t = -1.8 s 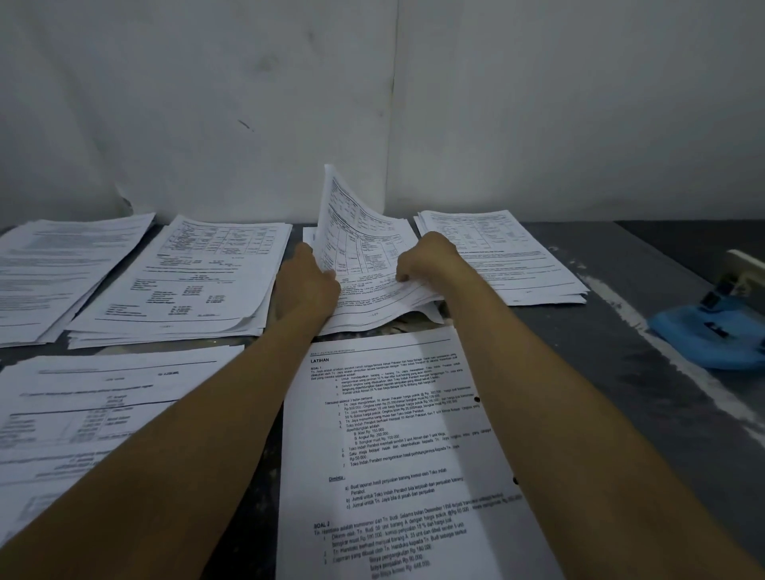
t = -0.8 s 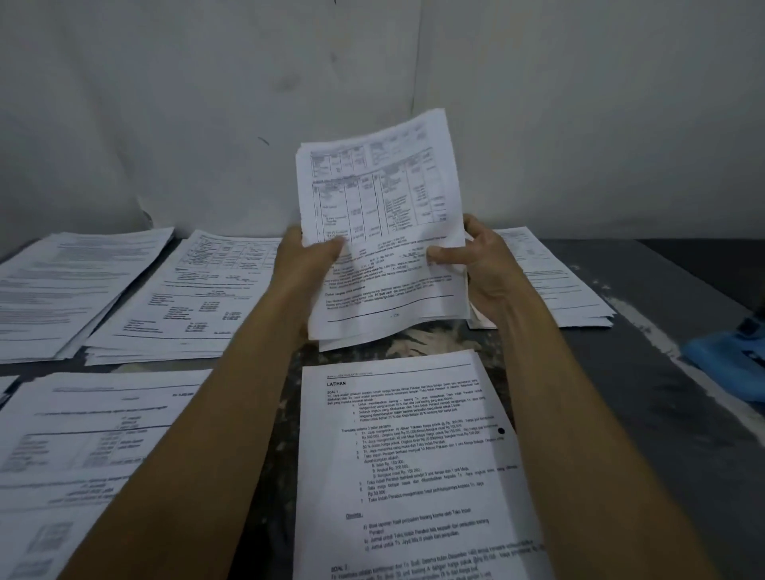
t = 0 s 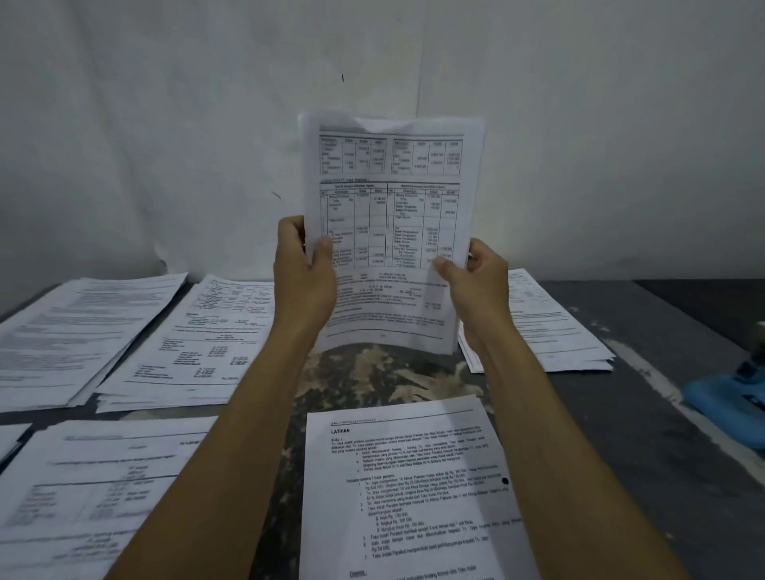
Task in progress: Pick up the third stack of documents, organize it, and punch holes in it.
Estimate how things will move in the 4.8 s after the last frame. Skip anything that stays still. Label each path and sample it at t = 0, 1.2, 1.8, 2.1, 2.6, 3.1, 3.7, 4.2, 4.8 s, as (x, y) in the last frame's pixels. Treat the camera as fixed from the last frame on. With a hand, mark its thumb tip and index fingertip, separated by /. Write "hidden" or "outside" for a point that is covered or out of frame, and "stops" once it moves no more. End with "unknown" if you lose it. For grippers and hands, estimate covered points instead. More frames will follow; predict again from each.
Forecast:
stack of printed documents: (390, 234) (381, 252) (377, 245) (376, 250) (371, 252) (368, 252) (371, 251) (381, 246) (410, 242)
left hand: (321, 234)/(317, 226) (338, 234)/(320, 216) (335, 225)/(322, 207) (325, 223)/(319, 204) (325, 218)/(322, 200) (324, 218)/(320, 201) (317, 217)/(310, 200) (324, 208)/(316, 189) (341, 195)/(354, 201)
right hand: (437, 257)/(440, 243) (431, 277)/(433, 255) (427, 251)/(424, 239) (427, 232)/(454, 214) (407, 178)/(458, 103) (385, 143)/(391, 143) (441, 161)/(464, 127) (436, 242)/(434, 232) (470, 237)/(469, 227)

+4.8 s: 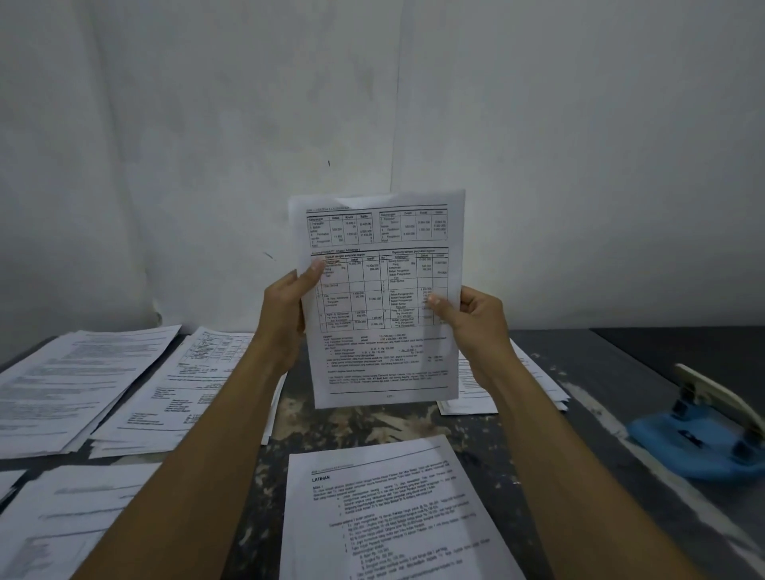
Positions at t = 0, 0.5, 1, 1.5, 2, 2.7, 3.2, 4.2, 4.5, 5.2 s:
stack of printed documents: (381, 299) (415, 289) (511, 333) (605, 421) (635, 442) (669, 449) (674, 458) (649, 452) (659, 452) (623, 432)
blue hole punch: (699, 435) (699, 435) (699, 435) (699, 435) (690, 429) (695, 422) (696, 426) (719, 431) (716, 434) (709, 439)
left hand: (324, 261)/(335, 265) (369, 271)/(371, 268) (467, 303)/(467, 299) (553, 384)/(553, 376) (583, 415)/(576, 402) (607, 424)/(603, 413) (605, 426)/(610, 424) (605, 425)/(597, 410) (606, 426)/(596, 414) (566, 392)/(567, 392)
right hand: (430, 295)/(430, 286) (465, 286)/(464, 279) (577, 315)/(580, 305) (757, 369)/(751, 372) (700, 371)/(689, 396) (695, 373)/(679, 390) (695, 387)/(679, 393) (659, 410)/(657, 390) (656, 381)/(661, 379) (668, 364)/(658, 369)

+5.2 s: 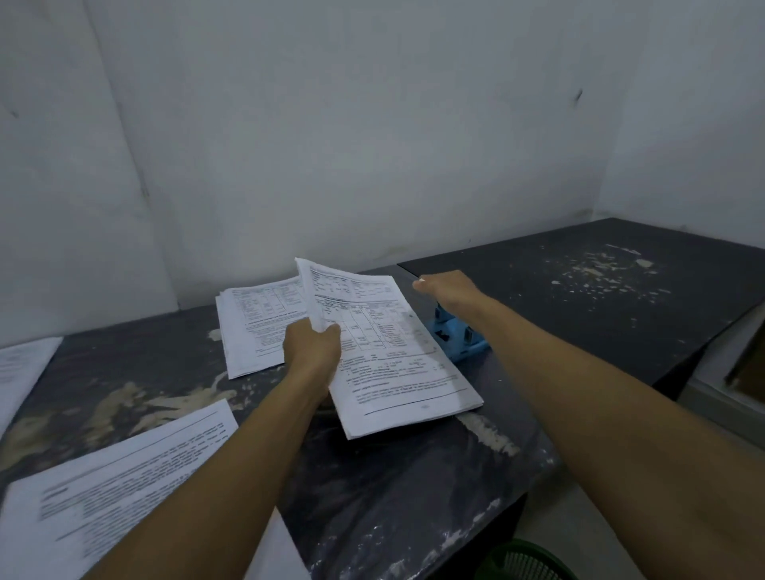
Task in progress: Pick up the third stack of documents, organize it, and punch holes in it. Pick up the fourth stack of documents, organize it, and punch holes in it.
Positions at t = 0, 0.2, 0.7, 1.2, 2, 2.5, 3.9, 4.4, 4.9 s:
stack of printed documents: (379, 347) (339, 333) (184, 289) (71, 339) (56, 374) outside stops
blue hole punch: (458, 332) (424, 340) stops
left hand: (333, 326)/(335, 325) (297, 310)/(296, 301) (163, 271)/(165, 265) (65, 363)/(27, 327) (68, 383)/(62, 370) outside outside outside outside
right hand: (412, 281)/(411, 288) (422, 282)/(413, 278) (286, 301)/(287, 300) (192, 330)/(195, 331) (162, 371)/(169, 357) (59, 406)/(51, 408) outside outside outside

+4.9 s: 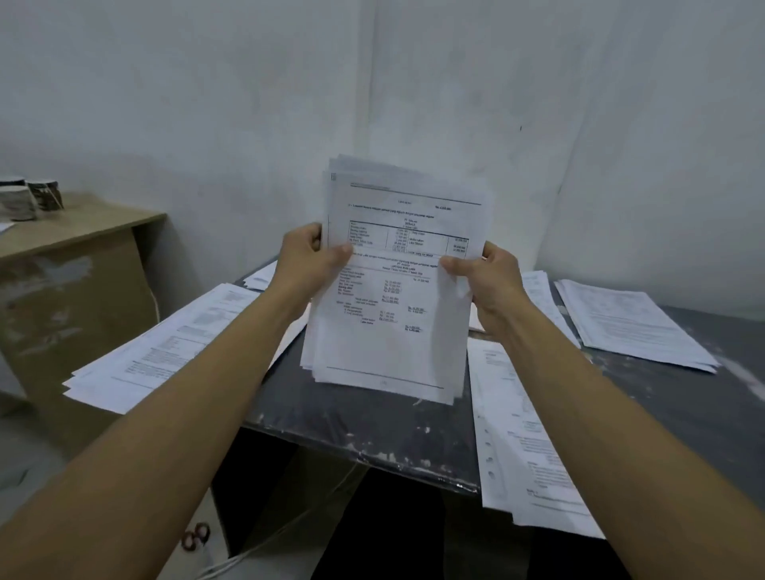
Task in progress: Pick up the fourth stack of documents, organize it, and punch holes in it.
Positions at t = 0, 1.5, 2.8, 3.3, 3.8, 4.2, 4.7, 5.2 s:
stack of printed documents: (397, 281) (405, 269) (399, 253) (401, 271) (398, 271) (400, 268) (433, 231) (580, 250)
left hand: (350, 249)/(349, 235) (370, 243)/(360, 225) (375, 231)/(361, 208) (381, 246)/(365, 223) (378, 253)/(364, 230) (379, 263)/(364, 239) (389, 219)/(386, 207) (512, 230)/(506, 213)
right hand: (440, 264)/(447, 245) (458, 278)/(454, 252) (448, 255)/(445, 241) (448, 273)/(442, 262) (447, 279)/(438, 275) (442, 271)/(435, 267) (476, 243)/(469, 239) (618, 248)/(604, 252)

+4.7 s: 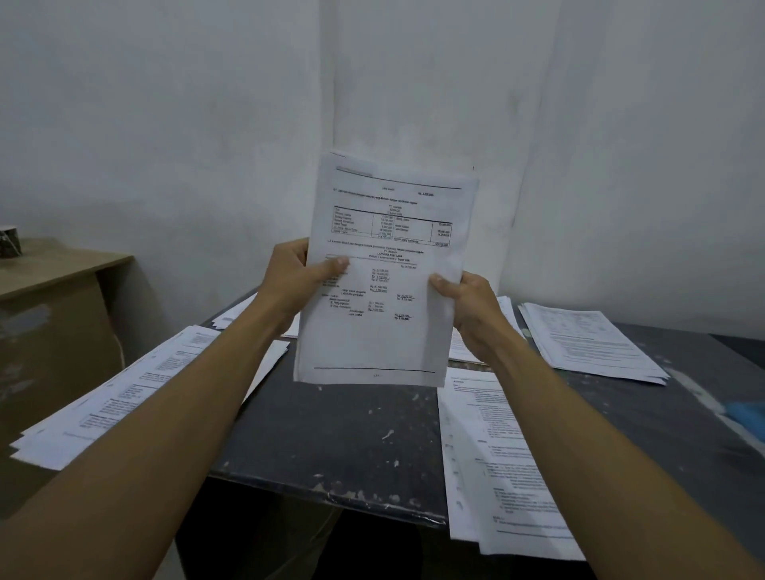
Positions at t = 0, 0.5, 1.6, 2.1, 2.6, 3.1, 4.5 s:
stack of printed documents: (382, 273) (500, 283) (700, 394) (735, 410) (749, 420) stops
blue hole punch: (748, 419) (748, 419) (748, 419) outside outside outside hidden
left hand: (348, 259)/(345, 248) (464, 264)/(458, 248) (657, 372)/(654, 357) (684, 386)/(682, 372) (697, 397)/(702, 382) stops
right hand: (432, 277)/(426, 273) (558, 276)/(547, 280) outside outside outside outside outside/(762, 371)

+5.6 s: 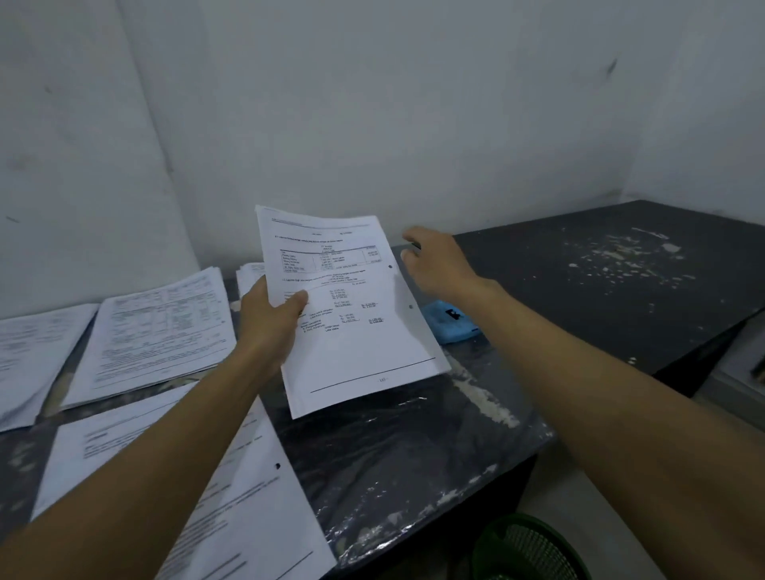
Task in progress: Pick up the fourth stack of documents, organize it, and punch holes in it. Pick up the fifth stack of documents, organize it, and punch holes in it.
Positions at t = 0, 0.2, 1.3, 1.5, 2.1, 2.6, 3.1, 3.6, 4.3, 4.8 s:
stack of printed documents: (347, 306) (299, 292) outside outside outside stops
stack of printed documents: (33, 359) (33, 359) (33, 359) (33, 359) (33, 359) (33, 359) (16, 370) (8, 370) outside outside
left hand: (303, 291)/(293, 272) (250, 281)/(241, 261) outside outside outside outside outside outside outside outside
right hand: (407, 251)/(399, 246) (358, 262)/(364, 261) outside outside outside outside outside/(8, 373) outside outside outside

